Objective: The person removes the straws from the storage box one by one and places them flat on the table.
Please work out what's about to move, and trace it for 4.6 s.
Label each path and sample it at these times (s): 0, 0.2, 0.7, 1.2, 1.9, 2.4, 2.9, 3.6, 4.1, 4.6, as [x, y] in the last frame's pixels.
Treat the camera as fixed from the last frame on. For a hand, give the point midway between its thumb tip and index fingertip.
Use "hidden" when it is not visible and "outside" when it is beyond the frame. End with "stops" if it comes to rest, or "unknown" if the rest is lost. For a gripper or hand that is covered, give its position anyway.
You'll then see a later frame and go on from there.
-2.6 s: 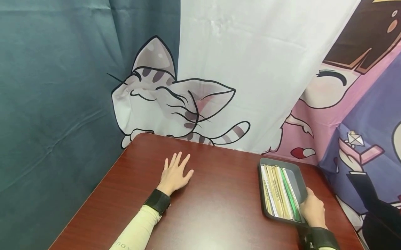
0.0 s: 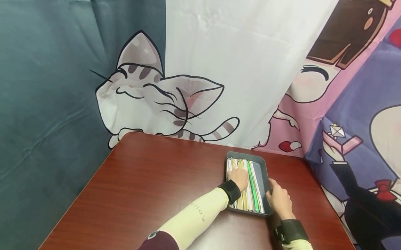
tan paper-wrapped straw: [242, 183] [242, 181] [227, 166] [176, 170] [166, 172] [167, 172] [169, 172] [176, 171] stops
left hand: [239, 180] [239, 181] [220, 163] [172, 166] [162, 170] [162, 171] [169, 158] [217, 158] [242, 171] [248, 181]

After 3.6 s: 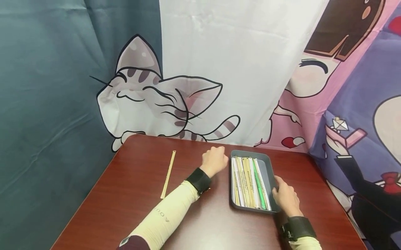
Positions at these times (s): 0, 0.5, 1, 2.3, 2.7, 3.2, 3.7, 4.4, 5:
white paper-wrapped straw: hidden hidden hidden [247, 167] [221, 158] [187, 164] [174, 170] [170, 171] [170, 171]
left hand: [218, 157] [244, 169] [251, 179] [245, 170] [219, 159] [185, 164] [173, 171] [169, 168] [195, 161]

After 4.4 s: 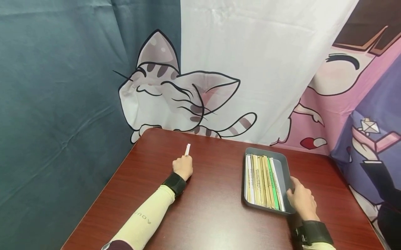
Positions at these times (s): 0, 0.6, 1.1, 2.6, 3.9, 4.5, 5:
tan paper-wrapped straw: hidden hidden hidden [256, 180] [249, 164] [208, 156] [192, 163]
left hand: [183, 162] [209, 157] [244, 161] [255, 176] [248, 162] [207, 154] [191, 159]

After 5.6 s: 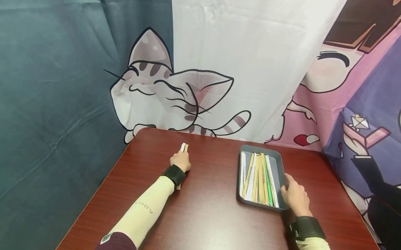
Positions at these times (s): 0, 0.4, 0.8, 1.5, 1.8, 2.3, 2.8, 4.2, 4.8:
white paper-wrapped straw: hidden hidden hidden hidden hidden hidden [253, 178] [223, 151] [192, 162]
left hand: [181, 161] [182, 161] [188, 155] [240, 158] [251, 165] [252, 170] [250, 172] [220, 149] [191, 158]

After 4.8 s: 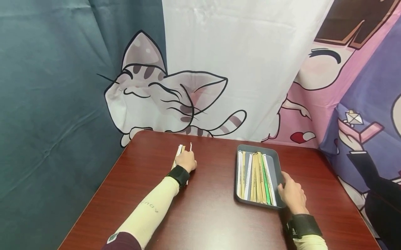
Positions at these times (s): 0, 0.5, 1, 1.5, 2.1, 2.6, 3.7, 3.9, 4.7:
white paper-wrapped straw: [189, 163] [182, 167] [180, 168] [182, 168] [186, 168] stops
left hand: [188, 159] [181, 163] [180, 163] [192, 154] [227, 155] [245, 161] [247, 173] stops

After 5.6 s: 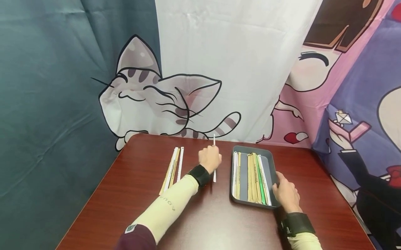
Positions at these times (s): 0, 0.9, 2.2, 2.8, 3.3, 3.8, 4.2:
white paper-wrapped straw: [214, 158] [184, 168] [181, 170] stops
left hand: [211, 153] [182, 164] [219, 155] [241, 164] [246, 174] [244, 177] [243, 178]

